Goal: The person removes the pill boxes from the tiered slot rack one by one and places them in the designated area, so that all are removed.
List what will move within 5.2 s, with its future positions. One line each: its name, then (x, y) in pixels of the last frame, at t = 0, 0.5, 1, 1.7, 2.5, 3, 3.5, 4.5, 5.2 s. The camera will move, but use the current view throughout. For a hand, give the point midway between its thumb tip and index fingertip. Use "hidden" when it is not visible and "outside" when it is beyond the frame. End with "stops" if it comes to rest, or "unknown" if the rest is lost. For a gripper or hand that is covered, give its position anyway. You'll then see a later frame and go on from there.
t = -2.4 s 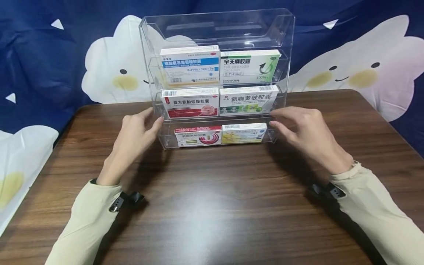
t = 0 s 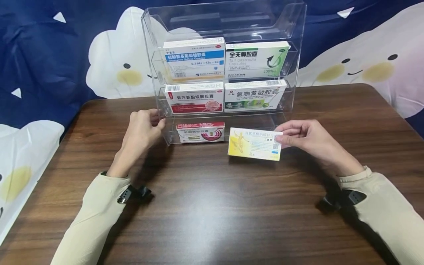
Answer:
yellow and white pill box: (255, 144) (248, 153) stops
small white pill box with magenta rings: (201, 132) (201, 132) (201, 132) (201, 132) (201, 132) (200, 132) (201, 132) (204, 124) (200, 139)
right hand: (280, 136) (273, 145) (275, 141) (261, 157) (246, 142) (227, 126) (227, 128) (232, 119) (229, 132)

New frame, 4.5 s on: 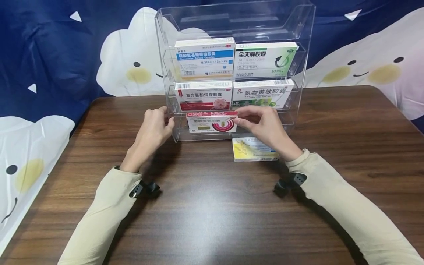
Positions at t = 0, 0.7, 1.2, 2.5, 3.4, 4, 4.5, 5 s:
small white pill box with magenta rings: (212, 122) (208, 136) (208, 142) (206, 156) (210, 151) stops
right hand: (239, 118) (236, 130) (233, 136) (219, 167) (220, 158) (221, 154) (263, 96) (283, 84)

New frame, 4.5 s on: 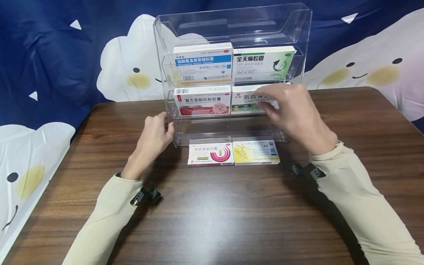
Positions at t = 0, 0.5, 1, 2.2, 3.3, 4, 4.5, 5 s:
white pill box with green cartoon strip: (257, 99) (259, 99) (259, 99) (267, 86) (277, 98) (269, 118) (264, 137) (261, 156)
right hand: (261, 100) (282, 87) (286, 90) (297, 78) (314, 92) (304, 121) (296, 130) (290, 145)

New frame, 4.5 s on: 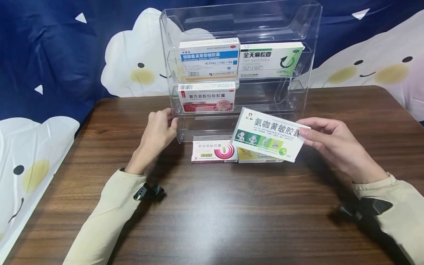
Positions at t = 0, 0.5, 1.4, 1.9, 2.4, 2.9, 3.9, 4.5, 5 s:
white pill box with green cartoon strip: (270, 135) (266, 154) (271, 176) stops
right hand: (302, 129) (296, 144) (292, 164) (294, 162) (294, 160) (293, 160) (295, 161) (295, 157) (285, 129)

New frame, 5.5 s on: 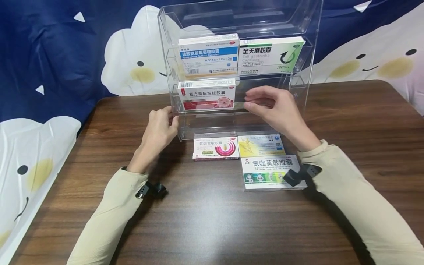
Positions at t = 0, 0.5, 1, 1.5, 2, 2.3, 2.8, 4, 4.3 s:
red and white pill box: (207, 94) (206, 94) (205, 94) (206, 93) (211, 87) (216, 85) (225, 90) (229, 120) (227, 127)
right hand: (251, 101) (236, 88) (235, 89) (237, 88) (243, 81) (248, 80) (258, 85) (261, 114) (258, 120)

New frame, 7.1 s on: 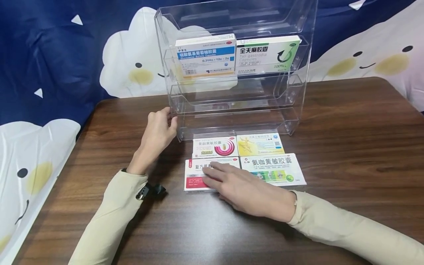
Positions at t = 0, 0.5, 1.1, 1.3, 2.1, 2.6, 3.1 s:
right hand: (215, 185) (221, 181) (235, 136) (254, 102) (297, 37) (296, 45) (300, 33)

